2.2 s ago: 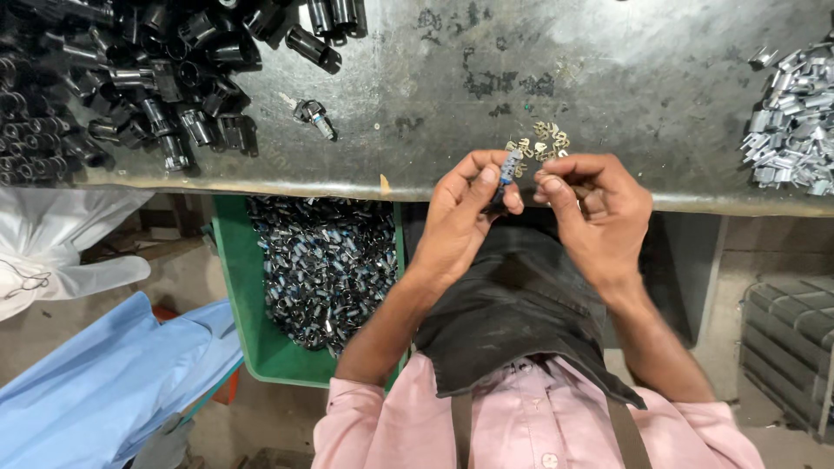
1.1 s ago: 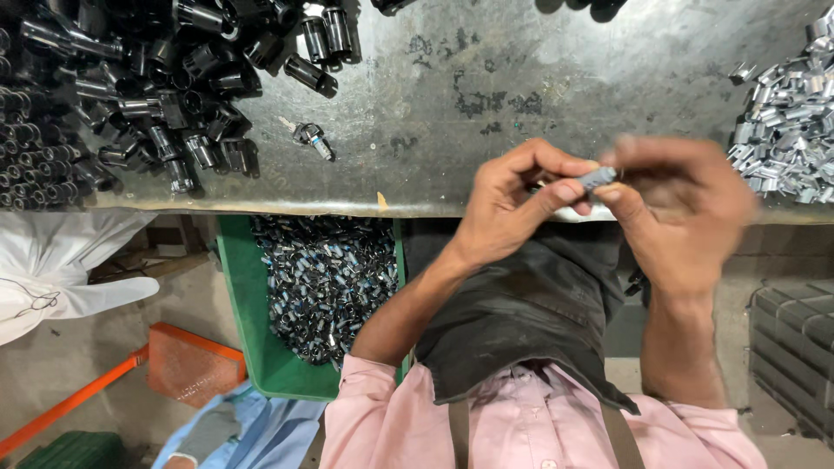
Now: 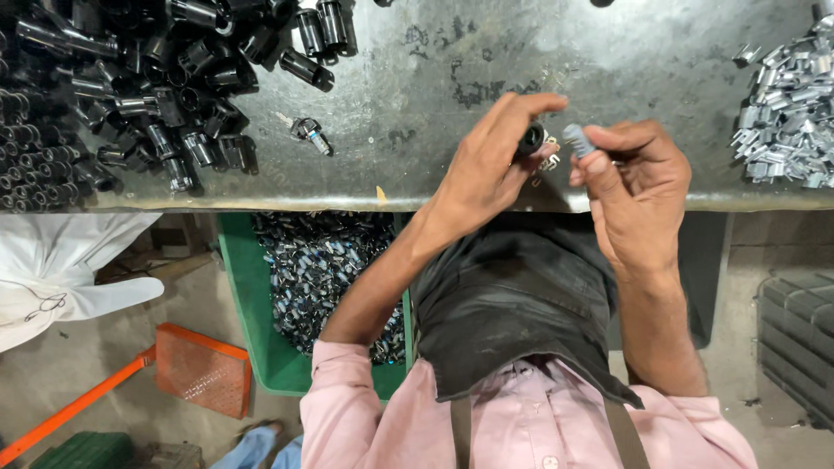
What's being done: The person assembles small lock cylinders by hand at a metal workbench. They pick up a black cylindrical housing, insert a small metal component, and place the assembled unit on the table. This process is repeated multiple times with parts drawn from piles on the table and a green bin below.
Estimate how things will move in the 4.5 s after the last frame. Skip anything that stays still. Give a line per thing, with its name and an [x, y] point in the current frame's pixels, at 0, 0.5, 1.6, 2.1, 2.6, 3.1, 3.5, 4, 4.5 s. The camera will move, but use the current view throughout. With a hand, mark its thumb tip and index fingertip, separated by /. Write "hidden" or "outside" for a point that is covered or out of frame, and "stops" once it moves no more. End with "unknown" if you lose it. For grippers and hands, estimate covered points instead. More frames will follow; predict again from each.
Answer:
grey lock core with keys: [314, 135] [314, 135] [399, 166] [495, 177] [557, 184] [605, 141] [566, 152] [533, 211] [527, 244]
black cylindrical lock housing: hidden hidden hidden hidden hidden hidden [527, 128] [515, 201] [571, 246]
left hand: [549, 151]/[554, 111] [491, 213]/[506, 184] [399, 167]/[410, 155] [482, 185]/[491, 182] [521, 118]/[499, 129] unknown
right hand: [588, 158]/[597, 142] [516, 217]/[513, 210] [531, 201]/[529, 190] [506, 183]/[522, 181] [562, 182]/[544, 165] [606, 138]/[588, 127] [544, 149]/[550, 135] [517, 207]/[532, 198] [517, 250]/[526, 232]

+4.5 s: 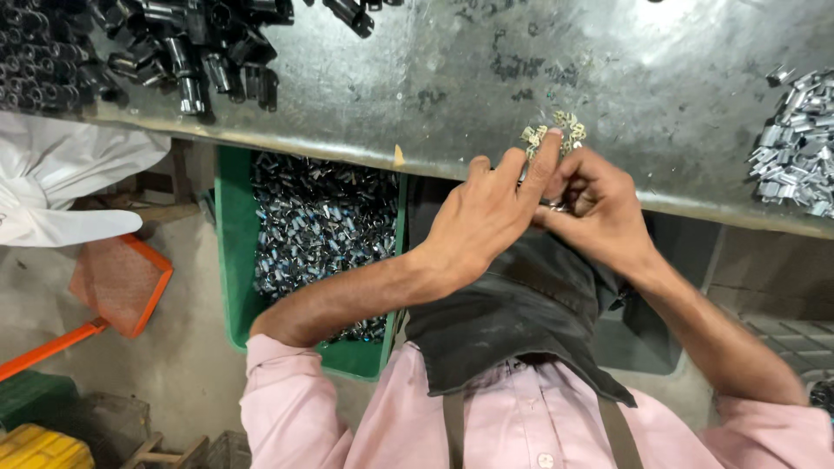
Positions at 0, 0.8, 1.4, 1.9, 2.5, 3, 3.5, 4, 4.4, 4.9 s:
grey lock core with keys: hidden hidden hidden hidden hidden hidden [522, 66] [574, 104] [706, 69] [658, 79]
black cylindrical lock housing: [598, 211] [654, 287] hidden hidden hidden hidden hidden hidden hidden hidden
handful of lock cores with keys: hidden hidden hidden [276, 177] outside [454, 5] stops
left hand: [516, 207]/[554, 134] [364, 217]/[302, 196] [350, 151]/[325, 130] [308, 193]/[295, 175] [424, 118]/[422, 51] outside [506, 55]/[521, 53] [559, 115]/[564, 107] outside [614, 83]/[631, 35]
right hand: [539, 212]/[553, 194] [667, 261]/[654, 275] [627, 218]/[617, 199] [589, 158]/[587, 133] [583, 118]/[564, 93] [582, 191]/[598, 138] [595, 119]/[597, 113] [584, 104]/[593, 95] [716, 74]/[689, 69] [667, 106]/[663, 66]

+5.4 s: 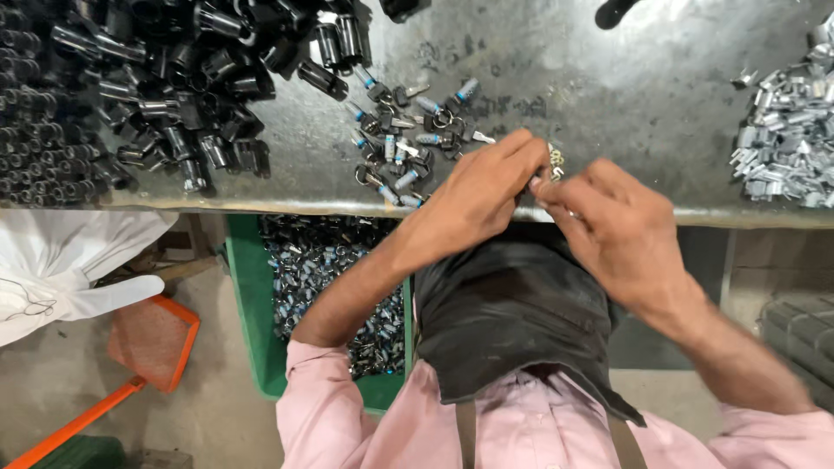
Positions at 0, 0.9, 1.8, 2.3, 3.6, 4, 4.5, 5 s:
grey lock core with keys: [464, 92] hidden [533, 178] [564, 166] [658, 134] [599, 188] hidden hidden
black cylindrical lock housing: [615, 10] [615, 10] [615, 10] [615, 10] [642, 85] hidden hidden hidden
left hand: [519, 191]/[542, 171] [465, 95]/[447, 78] [513, 185]/[528, 174] [544, 175]/[558, 163] [613, 115]/[623, 66] [554, 155]/[575, 125] [581, 260]/[597, 213] [415, 90]/[415, 73]
right hand: [556, 212]/[551, 195] [602, 222]/[586, 196] [558, 189]/[567, 180] [575, 171]/[602, 175] [671, 149]/[657, 126] [572, 179]/[583, 162] [614, 252]/[621, 224] [564, 194]/[578, 144]

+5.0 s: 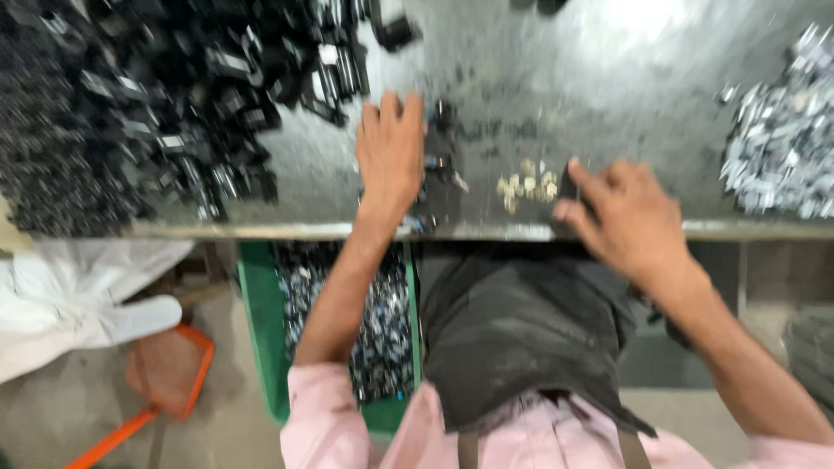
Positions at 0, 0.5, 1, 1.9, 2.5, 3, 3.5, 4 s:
grey lock core with keys: [446, 138] [451, 146] [518, 193] [625, 165] [579, 206] hidden hidden hidden
grey lock core with keys: [434, 166] [434, 166] [434, 166] [434, 166] [434, 166] [434, 166] [410, 180] [470, 206]
black cylindrical lock housing: hidden outside outside outside [516, 161] [648, 298] hidden hidden
left hand: [417, 123]/[416, 108] [452, 151]/[468, 144] [508, 200]/[510, 188] [548, 19]/outside [547, 194]/[556, 175] [505, 250]/[510, 216] [414, 177]/[407, 171] [460, 207]/[472, 194]
right hand: [561, 215]/[572, 167] [582, 233]/[584, 220] [539, 201]/[555, 198] [622, 160]/[613, 151] [559, 201]/[573, 186] [660, 280]/[661, 243] [478, 233]/[498, 182] [507, 209]/[505, 202]

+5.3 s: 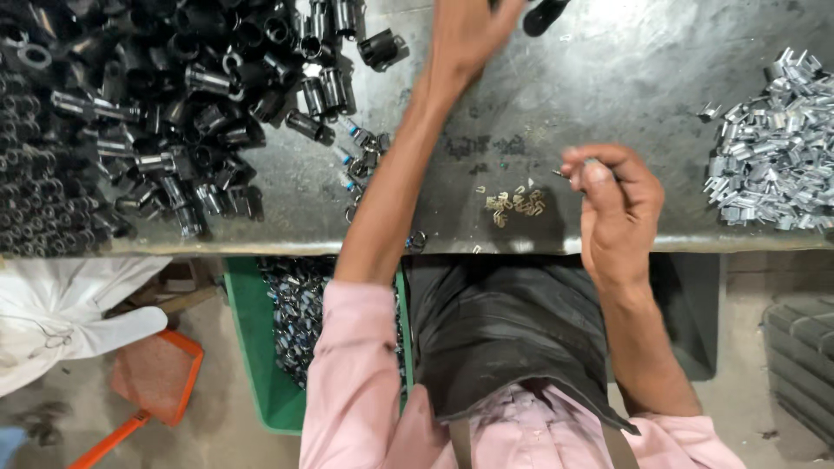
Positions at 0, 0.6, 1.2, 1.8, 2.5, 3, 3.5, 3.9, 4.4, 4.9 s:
grey lock core with keys: [590, 167] [548, 220] hidden hidden hidden hidden hidden hidden hidden hidden
grey lock core with keys: [354, 132] [354, 132] [354, 132] [358, 156] [467, 227] [513, 221] [613, 193] [550, 202] hidden hidden
black cylindrical lock housing: [503, 7] [521, 203] [616, 300] hidden hidden hidden hidden hidden hidden hidden
left hand: [519, 1]/outside [513, 196]/[525, 175] [484, 245]/[506, 230] [363, 153]/[359, 149] [457, 236]/[466, 223] [505, 233]/[509, 222] [562, 56]/[557, 44] [518, 217]/[536, 176] [486, 238]/[494, 222] [405, 203]/[388, 217]
right hand: [593, 166]/[576, 155] [524, 213]/[538, 199] [636, 280]/[637, 232] [443, 265]/[460, 200] [486, 231]/[497, 227] [520, 225]/[530, 205] [621, 186]/[603, 175] [554, 213]/[558, 192] [509, 257]/[509, 247] [582, 306]/[578, 269]

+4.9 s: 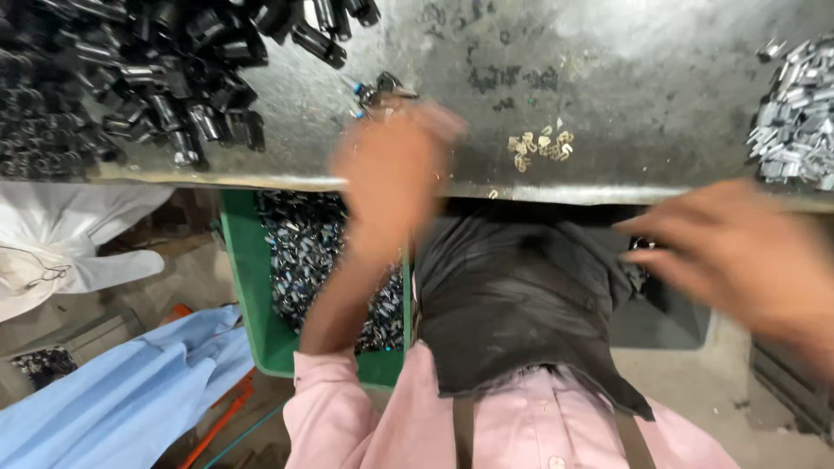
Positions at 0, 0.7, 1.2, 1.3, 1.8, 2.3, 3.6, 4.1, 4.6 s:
grey lock core with keys: [361, 90] [500, 155] [545, 150] [546, 152] [678, 141] [677, 103] hidden hidden hidden
left hand: [440, 138]/[420, 154] [490, 154]/[514, 136] [533, 161]/[530, 153] [539, 164]/[532, 151] [625, 78]/[584, 56] [634, 13]/outside [582, 300]/[600, 261] [429, 168]/[399, 152] [439, 176]/[426, 159]
right hand: [625, 265]/[625, 226] [561, 168]/[559, 161] [558, 162]/[572, 154] [559, 163]/[576, 157] [685, 153]/[664, 131] [680, 120]/[671, 79] [649, 280]/[658, 242] [533, 162]/[539, 138] [499, 218]/[495, 177]

